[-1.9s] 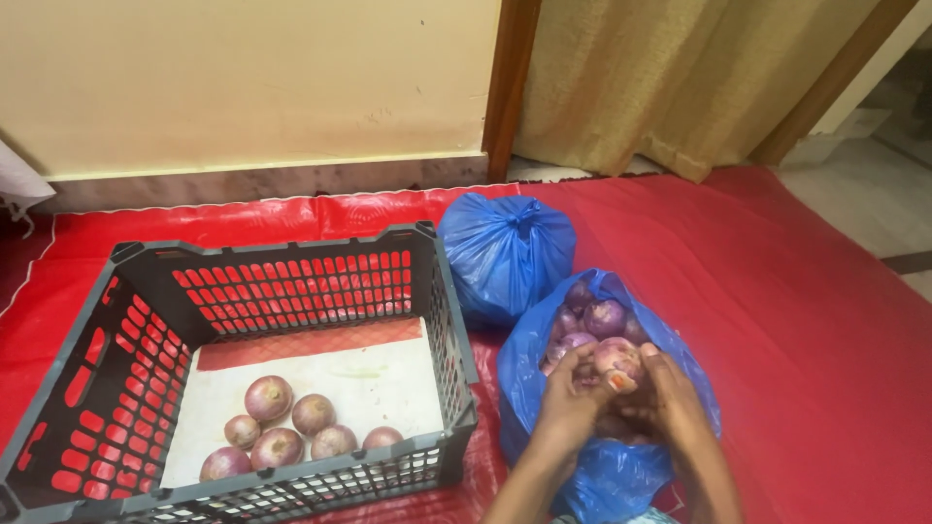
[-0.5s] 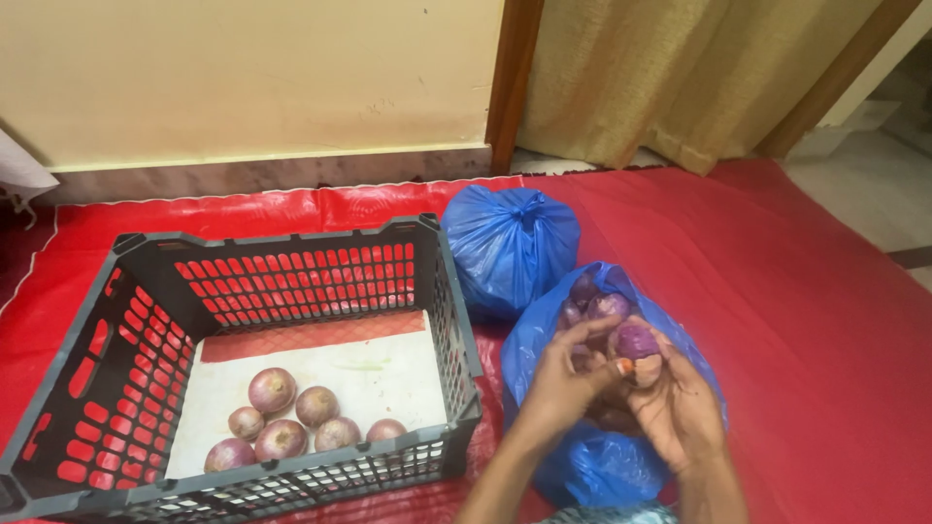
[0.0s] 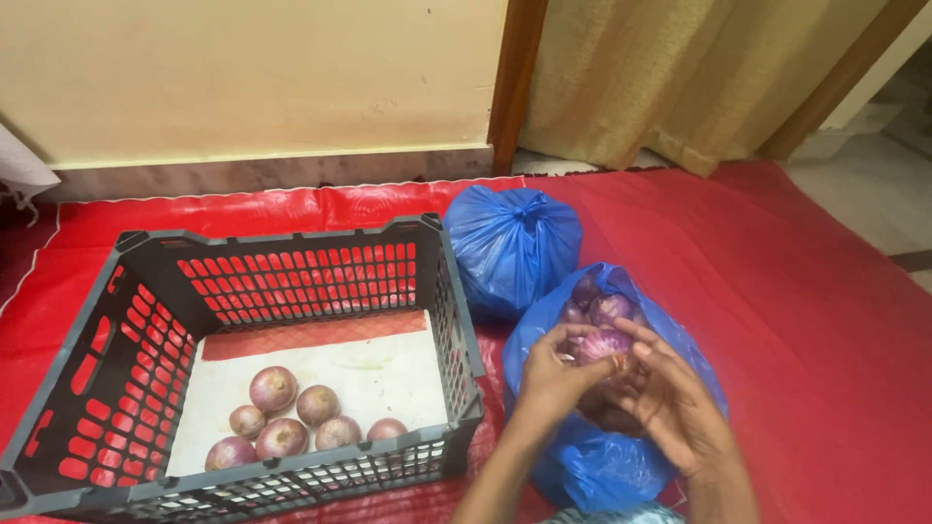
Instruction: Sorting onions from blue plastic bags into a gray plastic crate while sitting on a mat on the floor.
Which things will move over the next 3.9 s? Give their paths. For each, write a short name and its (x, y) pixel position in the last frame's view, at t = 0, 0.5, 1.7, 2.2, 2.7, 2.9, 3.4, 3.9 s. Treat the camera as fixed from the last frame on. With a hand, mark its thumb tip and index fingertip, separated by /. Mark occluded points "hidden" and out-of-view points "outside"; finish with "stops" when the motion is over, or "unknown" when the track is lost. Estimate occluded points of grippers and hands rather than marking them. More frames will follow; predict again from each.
purple onion: (600, 349) (597, 352) (581, 318) (538, 291) (348, 391) stops
left hand: (613, 362)/(595, 333) (580, 334)/(587, 321) (591, 311)/(576, 314) (535, 278)/(540, 282) (361, 392)/(364, 351) (352, 405)/(362, 365) (426, 315)/(435, 285) (620, 475)/(615, 416)
right hand: (649, 347)/(618, 319) (645, 353)/(627, 329) (644, 378)/(645, 343) (650, 344)/(642, 326) (622, 355)/(620, 335) (641, 361)/(635, 343) (688, 383)/(671, 365) (642, 408)/(673, 377)

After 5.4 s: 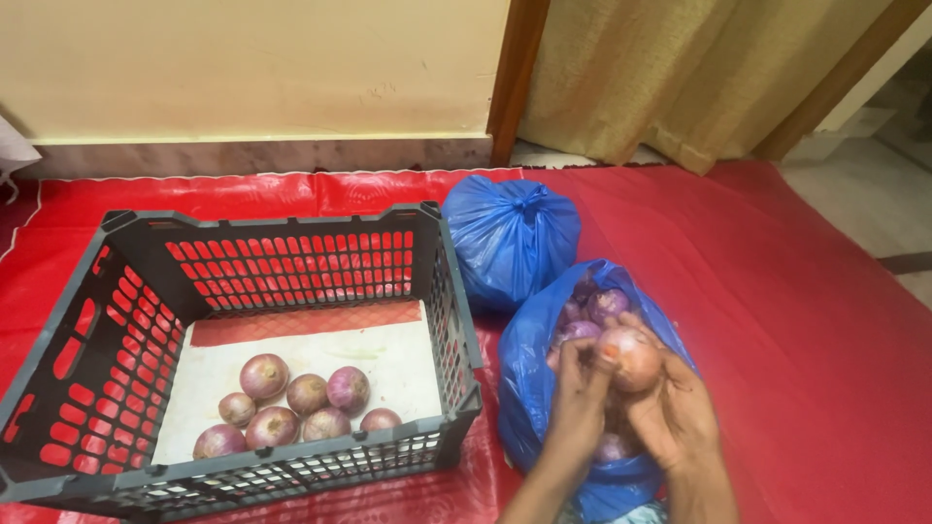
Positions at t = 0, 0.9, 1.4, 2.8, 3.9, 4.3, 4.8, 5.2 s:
golden-brown onion: (629, 358) (495, 276) (361, 299) (361, 349) stops
small violet onion: (609, 304) (609, 304) (609, 304) (606, 303) (613, 326) (614, 332) (537, 286) (500, 276)
left hand: (607, 352)/(605, 346) (508, 241)/(509, 243) (361, 264)/(381, 282) (363, 327)/(371, 308) (627, 364)/(609, 287) (622, 369)/(606, 295) (552, 313)/(531, 275) (478, 255)/(513, 278)
right hand: (657, 344)/(624, 322) (649, 347)/(637, 332) (673, 359)/(657, 332) (593, 317)/(615, 279) (630, 304)/(595, 300) (635, 305)/(612, 301) (662, 310)/(607, 305) (649, 308)/(604, 305)

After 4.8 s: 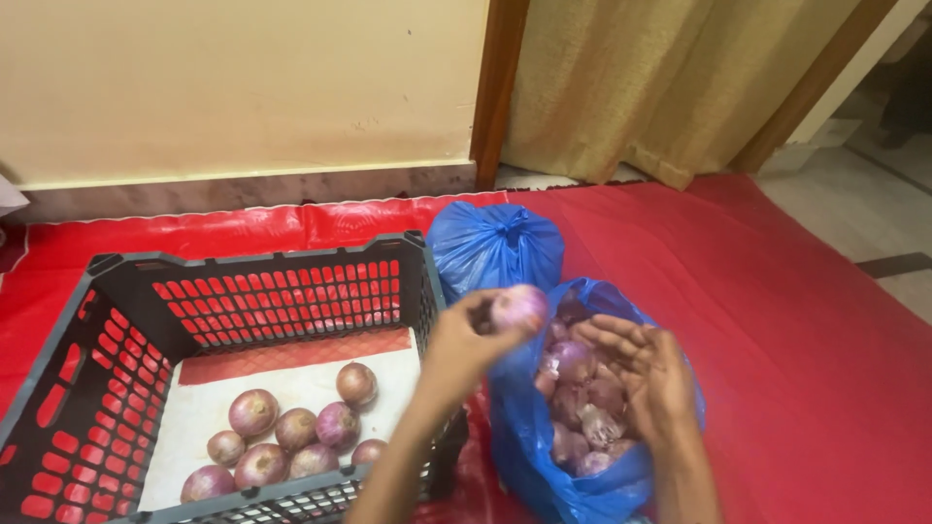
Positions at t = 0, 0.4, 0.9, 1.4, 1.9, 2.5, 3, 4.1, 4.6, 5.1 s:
small violet onion: (517, 310) (480, 302) (385, 293) (297, 383) (300, 389) (284, 393) stops
large pink-purple onion: (571, 361) (571, 361) (571, 361) (571, 361) (557, 361) (571, 353) (582, 353) (546, 357) (572, 366) (594, 409)
left hand: (534, 337)/(513, 298) (456, 282)/(495, 302) (374, 288)/(385, 298) (304, 401)/(290, 364) (305, 384)/(292, 374) (322, 324)/(325, 305) (571, 382)/(551, 368) (536, 347)/(534, 322) (556, 337)/(549, 344) (551, 350)/(567, 342)
right hand: (647, 325)/(592, 323) (634, 324)/(589, 323) (646, 328)/(614, 330) (571, 357)/(572, 333) (557, 382)/(571, 330) (556, 369)/(582, 332) (588, 355)/(595, 322) (604, 357)/(605, 344) (594, 339)/(561, 326) (618, 322)/(580, 326)

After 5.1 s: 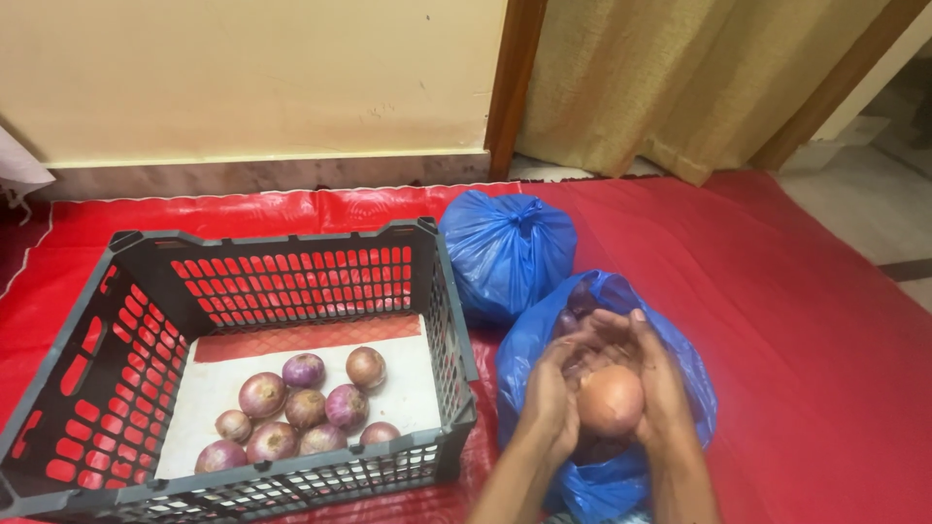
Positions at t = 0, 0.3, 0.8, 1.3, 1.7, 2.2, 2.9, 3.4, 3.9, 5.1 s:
large pink-purple onion: (610, 400) (611, 384) (630, 357) (597, 343) (599, 341) (574, 341) (578, 353) (561, 349) (448, 275) (202, 449)
left hand: (566, 341)/(583, 334) (539, 317)/(560, 306) (591, 346)/(607, 322) (617, 372)/(571, 306) (602, 363)/(577, 307) (582, 378)/(563, 303) (599, 394)/(566, 321) (586, 372)/(552, 315) (425, 238)/(471, 267) (232, 390)/(227, 374)
right hand: (636, 316)/(596, 319) (628, 318)/(596, 326) (651, 327)/(636, 325) (670, 311)/(607, 310) (641, 326)/(608, 308) (616, 340)/(594, 329) (643, 331)/(638, 320) (634, 332)/(629, 319) (608, 347)/(601, 336) (667, 366)/(656, 338)

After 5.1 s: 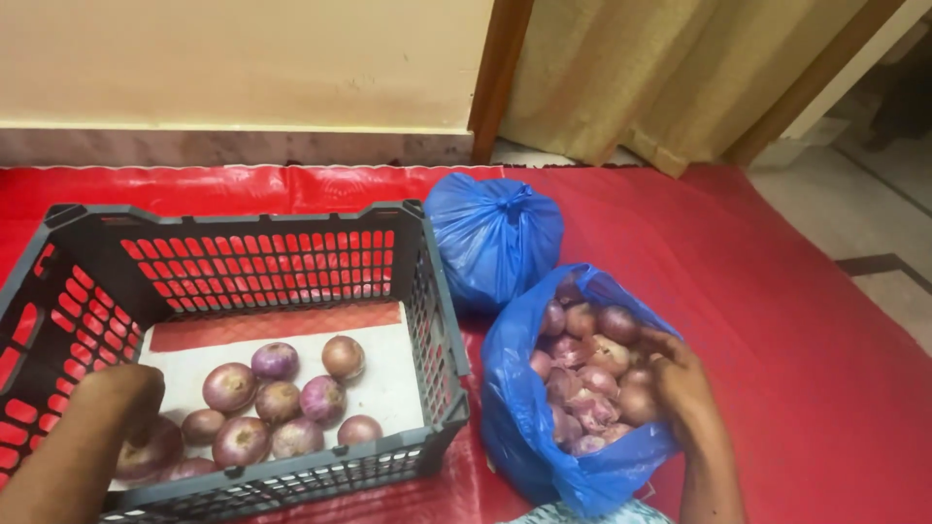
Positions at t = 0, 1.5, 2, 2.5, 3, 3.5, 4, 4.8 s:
pink and tan onion: hidden (616, 354) (599, 339) (583, 353) (588, 356) (588, 351) (610, 352) (603, 358)
left hand: (183, 380)/(177, 362) (617, 369)/(594, 325) (590, 355)/(569, 311) (565, 333)/(560, 316) (571, 332)/(562, 310) (580, 334)/(561, 307) (573, 326)/(568, 301) (570, 335)/(566, 308)
right hand: (655, 360)/(643, 332) (638, 321)/(606, 340) (615, 333)/(602, 321) (636, 347)/(619, 319) (607, 343)/(593, 324) (615, 333)/(612, 332) (629, 343)/(621, 338) (617, 343)/(620, 322)

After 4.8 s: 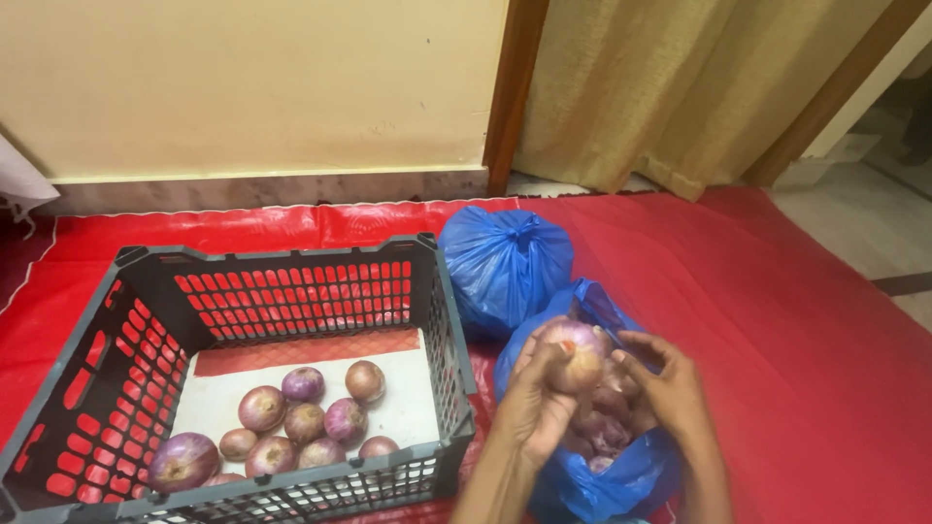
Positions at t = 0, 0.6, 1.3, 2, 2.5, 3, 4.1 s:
pink and tan onion: (571, 357) (390, 304) (270, 370) (202, 390) (206, 409) stops
reddish onion: hidden (593, 340) (572, 339) (554, 337) (597, 339) (604, 362) (647, 385)
left hand: (562, 345)/(561, 321) (386, 262)/(401, 288) (292, 332)/(299, 351) (288, 363)/(275, 362) (424, 301)/(424, 271) (590, 435)/(541, 380) (542, 396)/(500, 374)
right hand: (618, 356)/(621, 336) (637, 354)/(618, 342) (553, 369)/(552, 322) (540, 356)/(548, 306) (589, 368)/(597, 312) (588, 347)/(585, 340) (642, 368)/(660, 342)

